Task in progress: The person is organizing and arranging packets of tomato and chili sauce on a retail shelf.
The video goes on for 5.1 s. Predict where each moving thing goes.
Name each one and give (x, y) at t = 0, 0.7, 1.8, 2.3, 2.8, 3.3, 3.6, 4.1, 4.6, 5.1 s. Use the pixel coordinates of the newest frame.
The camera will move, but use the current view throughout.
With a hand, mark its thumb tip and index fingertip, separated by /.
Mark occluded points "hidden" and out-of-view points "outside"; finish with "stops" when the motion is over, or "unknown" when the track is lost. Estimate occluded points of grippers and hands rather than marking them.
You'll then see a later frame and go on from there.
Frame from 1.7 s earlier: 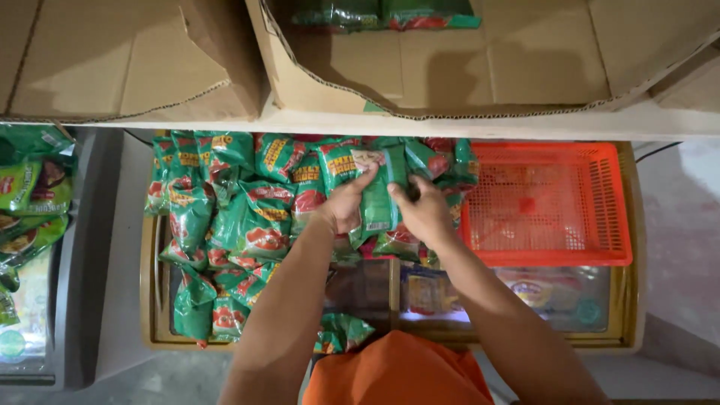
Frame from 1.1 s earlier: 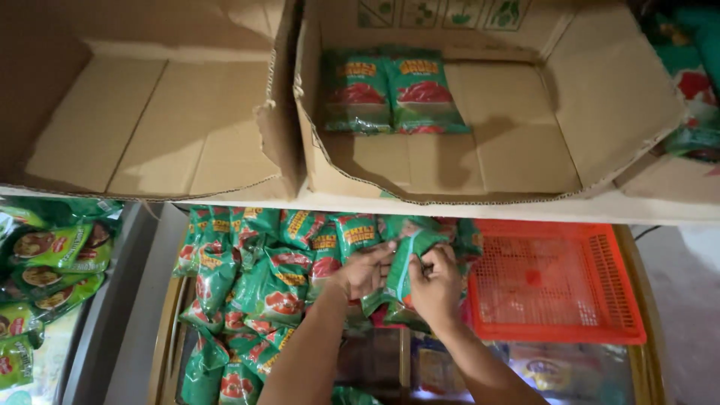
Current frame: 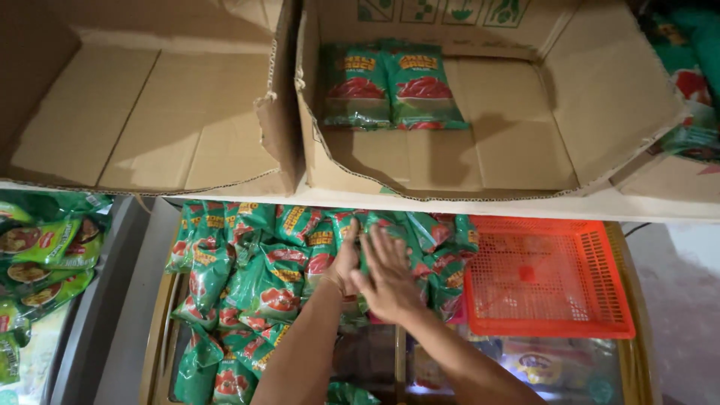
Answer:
green chili sauce pouch: (377, 250) (400, 247) (398, 242) (405, 246) (400, 254) (426, 277) (467, 252) (499, 197) (472, 115) (457, 100)
left hand: (351, 219)/(381, 236) (386, 218)/(389, 216) (381, 218)/(388, 211) (385, 208)/(385, 200) (382, 229)/(396, 227) (426, 240)/(434, 232) (459, 248)/(450, 231) (508, 177)/(484, 183) (462, 39)/(451, 56) (456, 29)/(443, 10)
right hand: (351, 278)/(360, 235) (408, 233)/(397, 236) (395, 250)/(393, 238) (397, 240)/(397, 232) (423, 224)/(408, 223) (433, 260)/(423, 258) (470, 249)/(453, 243) (504, 194)/(482, 183) (494, 85)/(472, 104) (481, 83)/(489, 75)

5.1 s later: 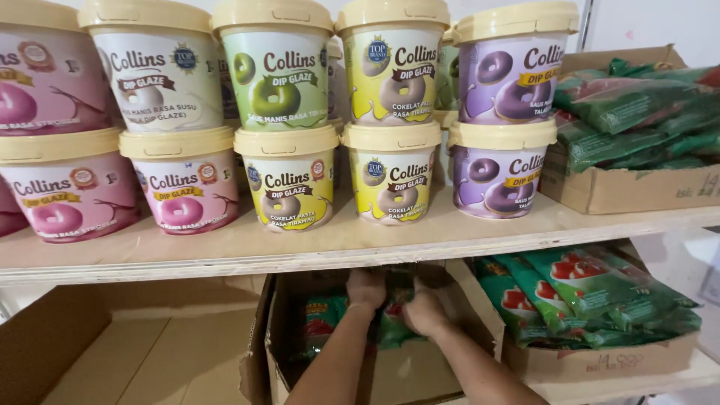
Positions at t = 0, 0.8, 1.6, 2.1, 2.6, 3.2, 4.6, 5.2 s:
left hand: (382, 266)/(372, 255) (398, 305)/(381, 285) (412, 308)/(387, 283) (418, 312)/(408, 283) (428, 356)/(426, 331) outside outside outside
right hand: (406, 297)/(412, 289) (415, 315)/(416, 290) (423, 321)/(421, 296) (421, 325)/(420, 312) (438, 363)/(433, 325) outside outside outside

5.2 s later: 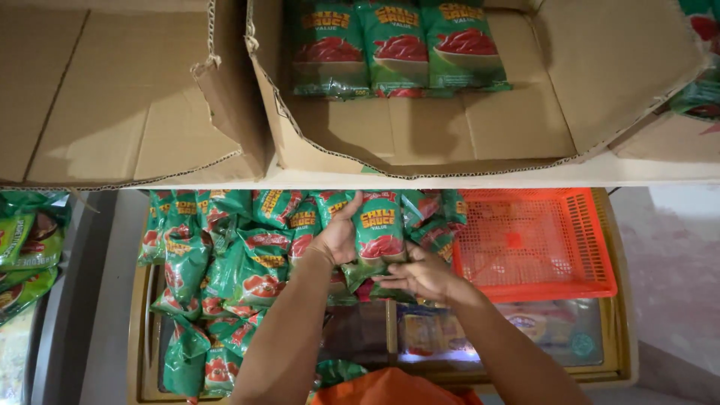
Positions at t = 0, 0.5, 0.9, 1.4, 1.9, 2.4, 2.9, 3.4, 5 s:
green chili sauce pouch: (377, 234) (368, 246) (380, 239) (376, 239) (397, 235) (408, 247) (397, 248) (397, 231) hidden
left hand: (360, 191)/(392, 205) (352, 192)/(382, 200) (356, 192)/(394, 213) (355, 193)/(385, 203) (355, 198)/(384, 200) (387, 213)/(393, 212) (383, 206)/(381, 214) (369, 195)/(394, 202) unknown
right hand: (390, 266)/(379, 246) (358, 234)/(369, 196) (349, 258)/(353, 221) (376, 234)/(393, 200) (417, 218)/(402, 233) (402, 235)/(384, 268) (400, 245)/(382, 239) (400, 233)/(400, 219) unknown

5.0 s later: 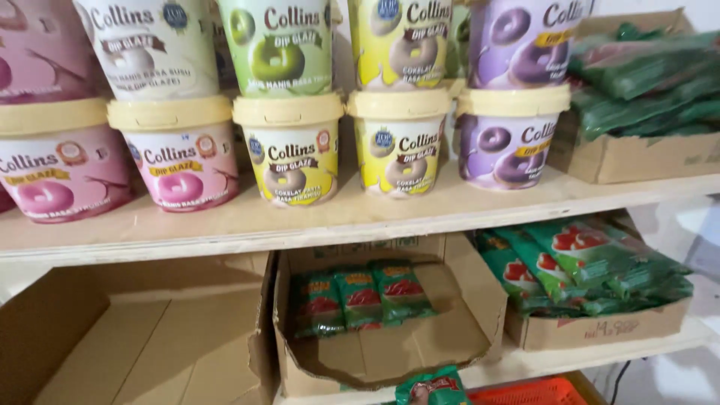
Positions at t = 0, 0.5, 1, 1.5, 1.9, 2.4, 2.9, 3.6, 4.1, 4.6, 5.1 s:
green chili sauce pouch: hidden (434, 305) (434, 277) (437, 280) (443, 283) (442, 294) stops

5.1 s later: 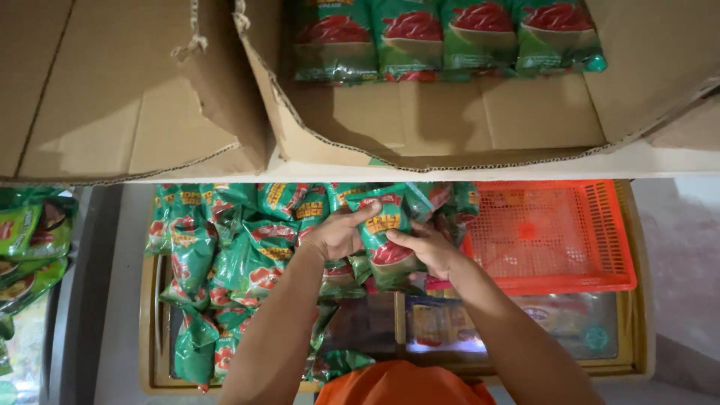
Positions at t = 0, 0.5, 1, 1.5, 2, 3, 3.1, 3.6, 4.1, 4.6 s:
left hand: (375, 205)/(391, 207) (360, 190)/(385, 200) (378, 199)/(391, 205) (369, 188)/(391, 197) (361, 186)/(391, 198) (366, 193)/(385, 197) (369, 193)/(387, 199) (380, 200)/(386, 204) (384, 204)/(389, 207) (372, 189)/(385, 198)
right hand: (391, 230)/(387, 224) (402, 222)/(392, 212) (418, 211)/(404, 206) (412, 215)/(405, 214) (419, 216)/(409, 214) (416, 193)/(405, 202) (408, 197)/(402, 209) (404, 202)/(407, 203) (407, 197)/(400, 196) (396, 218)/(392, 216)

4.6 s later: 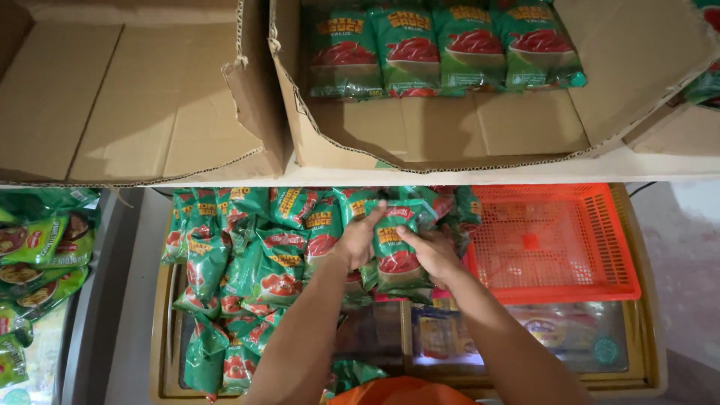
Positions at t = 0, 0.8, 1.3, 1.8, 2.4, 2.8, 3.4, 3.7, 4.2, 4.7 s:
green chili sauce pouch: (398, 247) (393, 236) (388, 240) (386, 241) (412, 222) (413, 239) (427, 131) (376, 74) (345, 100) (339, 88)
left hand: (379, 201)/(390, 210) (387, 207)/(396, 212) (375, 200)/(388, 209) (366, 200)/(388, 209) (386, 208)/(392, 193) (389, 201)/(404, 206) (424, 135)/(412, 108) (380, 75)/outside (347, 85)/(335, 62) (378, 144)/(349, 88)
right hand: (401, 227)/(398, 226) (407, 214)/(415, 211) (411, 211)/(407, 221) (401, 221)/(412, 214) (422, 231)/(417, 205) (423, 222)/(410, 210) (472, 67)/(418, 79) (401, 4)/(387, 58) (350, 66)/(341, 68) (378, 68)/(378, 54)

